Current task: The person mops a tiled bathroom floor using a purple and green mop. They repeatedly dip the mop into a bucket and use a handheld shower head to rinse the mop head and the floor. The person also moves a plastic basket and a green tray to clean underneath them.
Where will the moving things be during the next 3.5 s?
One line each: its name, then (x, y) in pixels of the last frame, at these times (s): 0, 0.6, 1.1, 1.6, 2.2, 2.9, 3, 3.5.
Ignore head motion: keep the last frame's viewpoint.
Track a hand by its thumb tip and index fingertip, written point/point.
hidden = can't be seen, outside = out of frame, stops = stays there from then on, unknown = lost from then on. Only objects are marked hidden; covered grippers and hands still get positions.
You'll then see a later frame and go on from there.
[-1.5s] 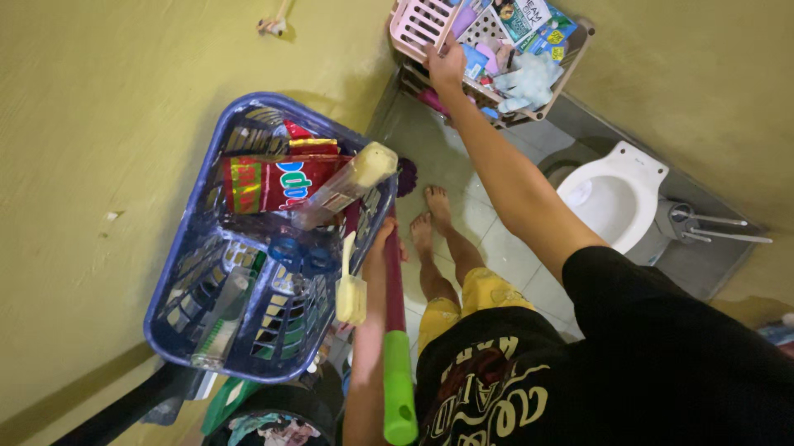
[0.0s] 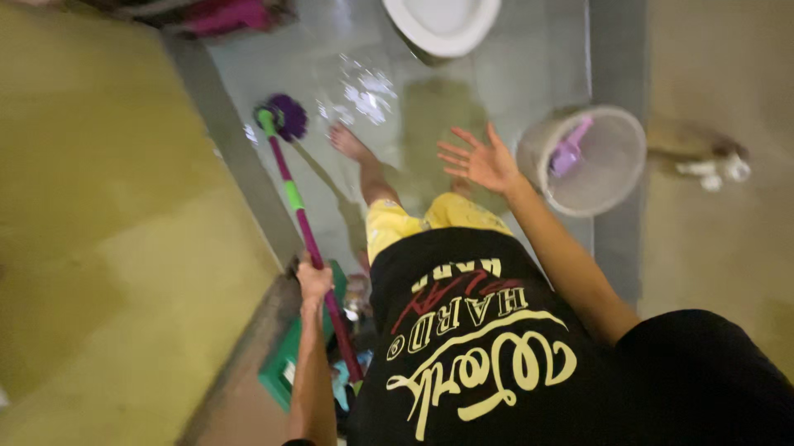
purple and green mop: (294, 197) (370, 218) (357, 252) (359, 260) (374, 233) (355, 237) (348, 245) (318, 133)
black handheld shower head: hidden (575, 166) (575, 166) (557, 150) (688, 198) (466, 199) (432, 208) (355, 223)
left hand: (324, 263)/(319, 256) (382, 289)/(362, 270) (374, 322)/(360, 323) (389, 299)/(380, 305) (399, 294)/(391, 301) (376, 297)/(374, 312) (363, 307)/(360, 315) (315, 183)/(313, 199)
right hand: (491, 124)/(452, 131) (570, 217)/(557, 211) (559, 189)/(553, 186) (545, 152)/(539, 154) (607, 225)/(591, 219) (488, 182)/(487, 204) (463, 198)/(465, 216) (404, 230)/(415, 223)

